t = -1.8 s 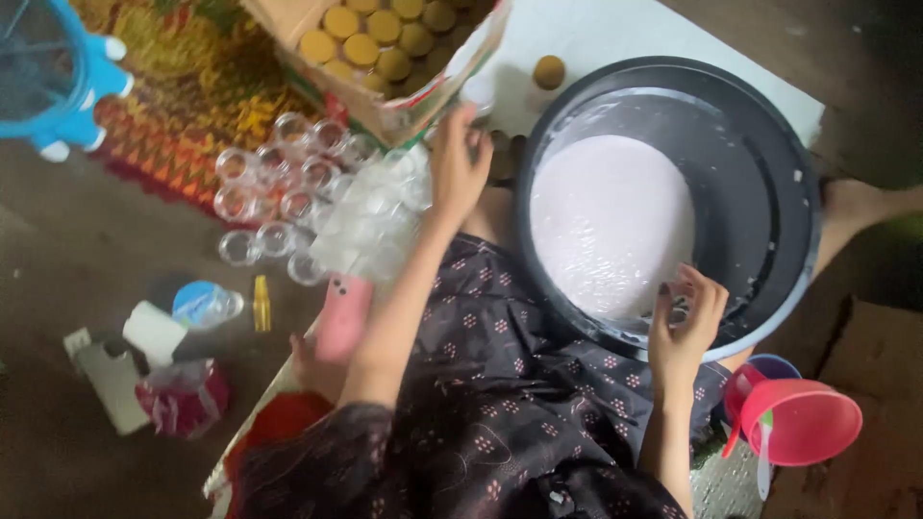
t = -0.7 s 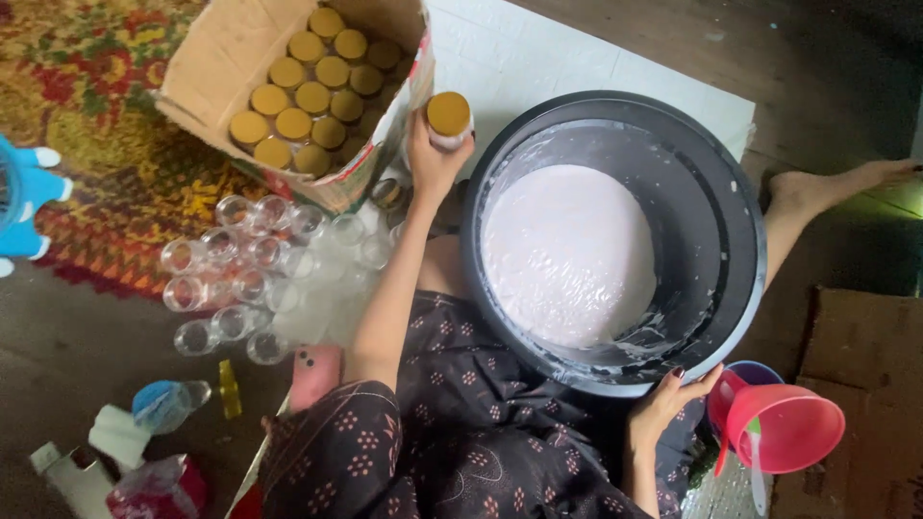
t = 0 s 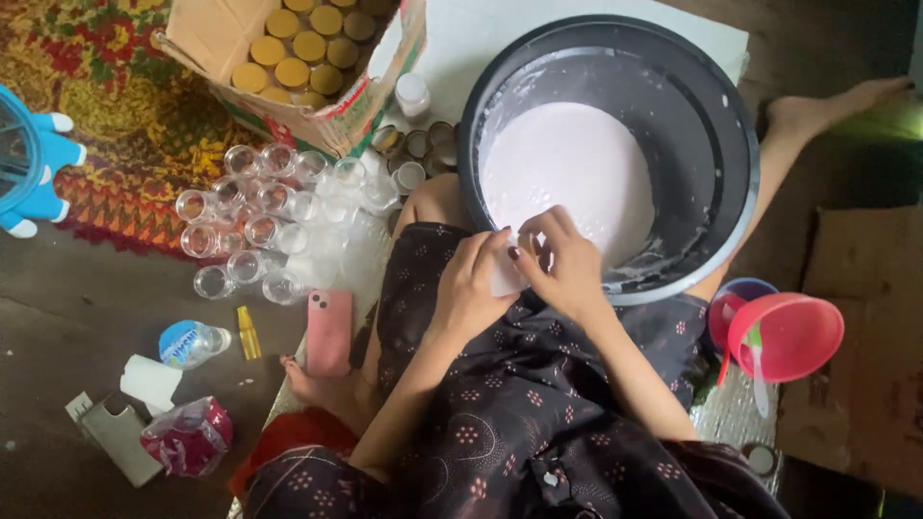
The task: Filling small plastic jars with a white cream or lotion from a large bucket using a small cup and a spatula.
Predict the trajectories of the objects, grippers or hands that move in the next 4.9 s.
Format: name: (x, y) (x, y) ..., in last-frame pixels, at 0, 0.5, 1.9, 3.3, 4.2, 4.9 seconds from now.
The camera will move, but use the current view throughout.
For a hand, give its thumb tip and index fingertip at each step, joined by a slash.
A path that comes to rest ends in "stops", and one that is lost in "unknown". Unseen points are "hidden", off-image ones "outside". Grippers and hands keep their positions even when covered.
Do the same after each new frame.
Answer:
small clear plastic jar: (506, 270) (520, 308) (436, 332) (427, 255) (434, 257) (424, 261)
gold screw lid: (531, 254) (545, 296) (464, 306) hidden hidden hidden
translucent inner jar cap: hidden hidden (437, 322) (434, 248) (443, 248) (435, 248)
left hand: (517, 281)/(511, 232) (542, 346)/(539, 308) (430, 306)/(468, 302) (448, 270)/(429, 225) (461, 273)/(438, 238) (448, 274)/(434, 238)
right hand: (509, 252)/(520, 235) (520, 298)/(525, 285) (466, 330)/(458, 306) (444, 235)/(436, 236) (453, 224)/(445, 234) (450, 244)/(446, 256)

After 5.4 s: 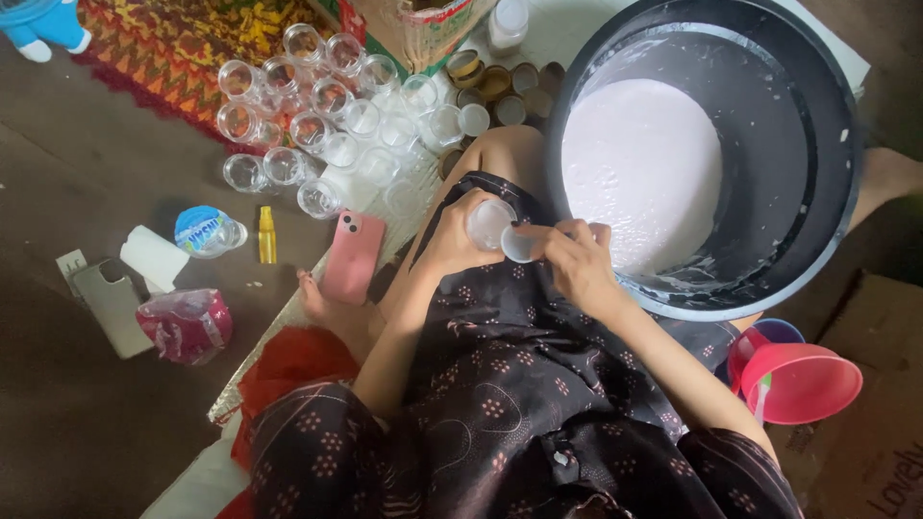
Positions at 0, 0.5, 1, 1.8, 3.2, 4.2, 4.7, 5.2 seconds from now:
small clear plastic jar: (489, 225) (483, 224) (480, 219) (481, 204) (642, 158) (629, 172) (647, 170) (651, 170)
green-tipped spatula with clear handle: (760, 401) (760, 401) (760, 401) (760, 401) (918, 432) (683, 204) (673, 211) (683, 206)
left hand: (505, 251)/(502, 207) (503, 249)/(494, 207) (508, 248)/(489, 203) (503, 232)/(475, 187) (631, 146)/(639, 141) (640, 152)/(628, 149) (662, 152)/(654, 140) (647, 159)/(659, 138)
right hand: (550, 239)/(534, 258) (544, 248)/(528, 261) (535, 247)/(521, 259) (529, 146)/(523, 120) (877, 476)/(922, 464) (693, 239)/(681, 208) stops

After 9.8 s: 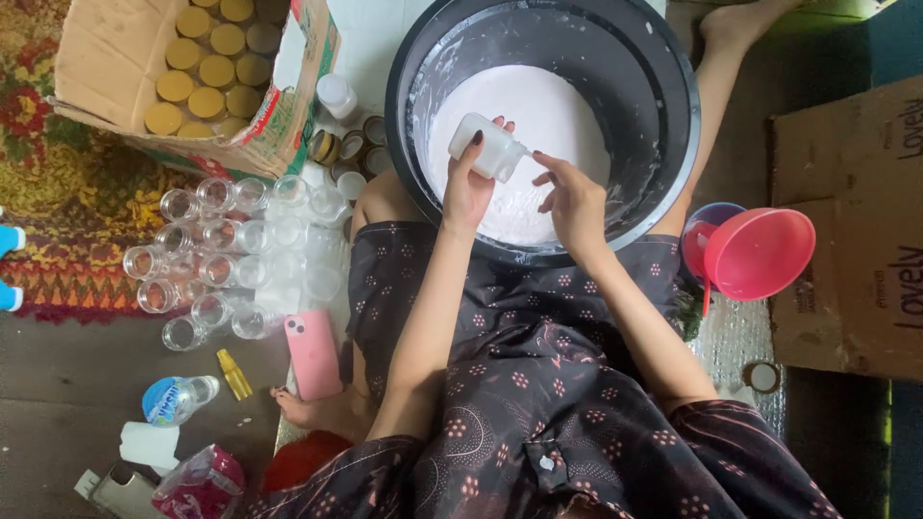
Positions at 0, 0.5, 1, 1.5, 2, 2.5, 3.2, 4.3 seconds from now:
green-tipped spatula with clear handle: (529, 154) (518, 178) (530, 166) (523, 162) (517, 178) (523, 157) (525, 165) (525, 154)
right hand: (556, 174)/(533, 153) (549, 192)/(529, 171) (555, 183)/(536, 163) (559, 186)/(531, 165) (543, 190)/(523, 170) (558, 177)/(529, 159) (558, 178)/(540, 162) (560, 174)/(533, 155)

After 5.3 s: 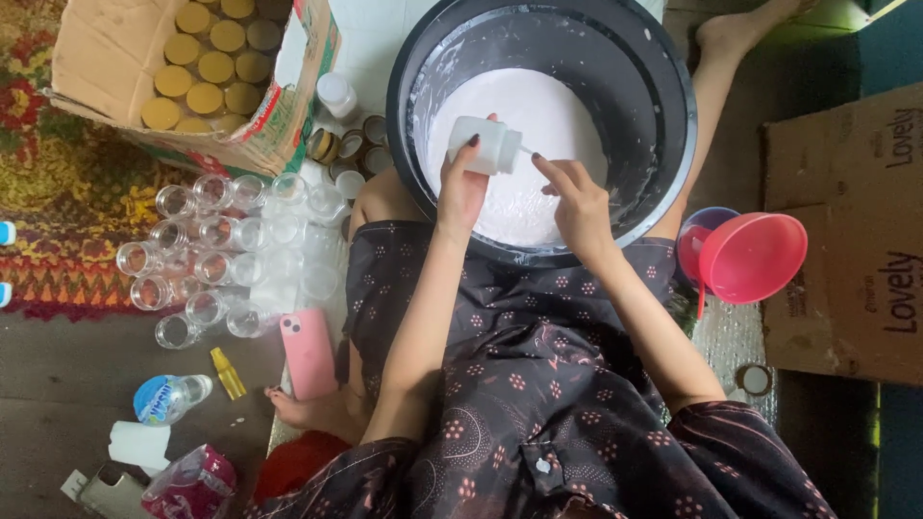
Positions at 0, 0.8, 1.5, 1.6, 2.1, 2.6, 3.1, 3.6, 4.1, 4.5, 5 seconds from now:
green-tipped spatula with clear handle: (525, 150) (528, 156) (524, 157) (528, 158) (529, 174) (521, 181) (530, 167) (525, 184) (529, 172) (524, 174) (519, 181)
right hand: (574, 176)/(532, 152) (567, 177)/(533, 157) (567, 181)/(535, 162) (565, 180)/(533, 158) (555, 194)/(532, 168) (539, 199)/(520, 173) (565, 196)/(529, 175) (545, 200)/(533, 185) (550, 185)/(534, 167) (548, 193)/(533, 169) (539, 191)/(523, 172)

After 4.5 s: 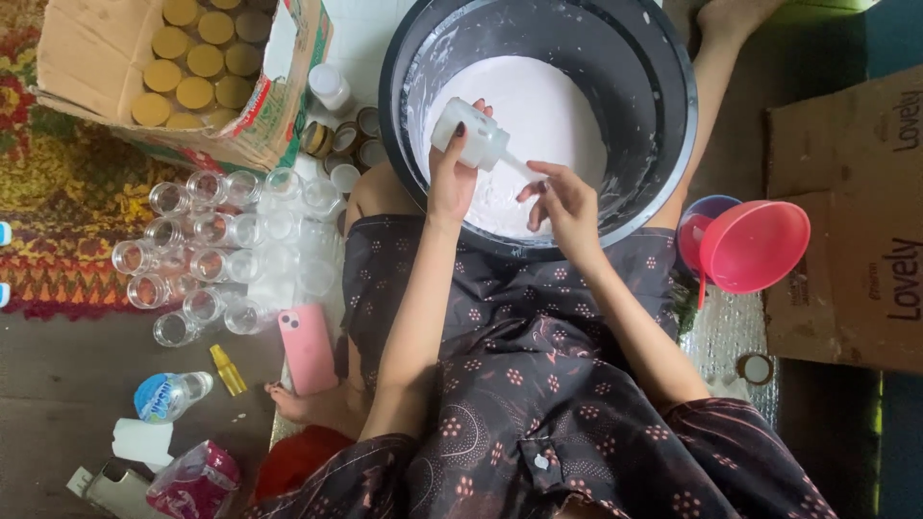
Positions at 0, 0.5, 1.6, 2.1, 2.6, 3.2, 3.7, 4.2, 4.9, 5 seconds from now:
small clear plastic jar: (469, 134) (473, 136) (474, 136) (459, 134) (462, 135) (460, 136) (448, 132) (444, 138) stops
green-tipped spatula with clear handle: (519, 167) (515, 174) (520, 146) (506, 166) (508, 168) (508, 172) (571, 216) (634, 175) (487, 207) (484, 200)
left hand: (463, 128)/(464, 101) (468, 130)/(474, 99) (469, 123)/(475, 103) (449, 122)/(460, 105) (455, 122)/(461, 106) (456, 122)/(460, 105) (435, 117)/(440, 104) (420, 133)/(438, 108) (417, 140)/(439, 113) (416, 140)/(438, 112)
right hand: (544, 187)/(527, 162) (535, 185)/(519, 165) (555, 172)/(529, 147) (527, 182)/(510, 158) (534, 179)/(516, 158) (544, 189)/(524, 166) (590, 210)/(591, 215) (657, 171)/(659, 178) (510, 200)/(501, 201) (511, 191)/(500, 194)

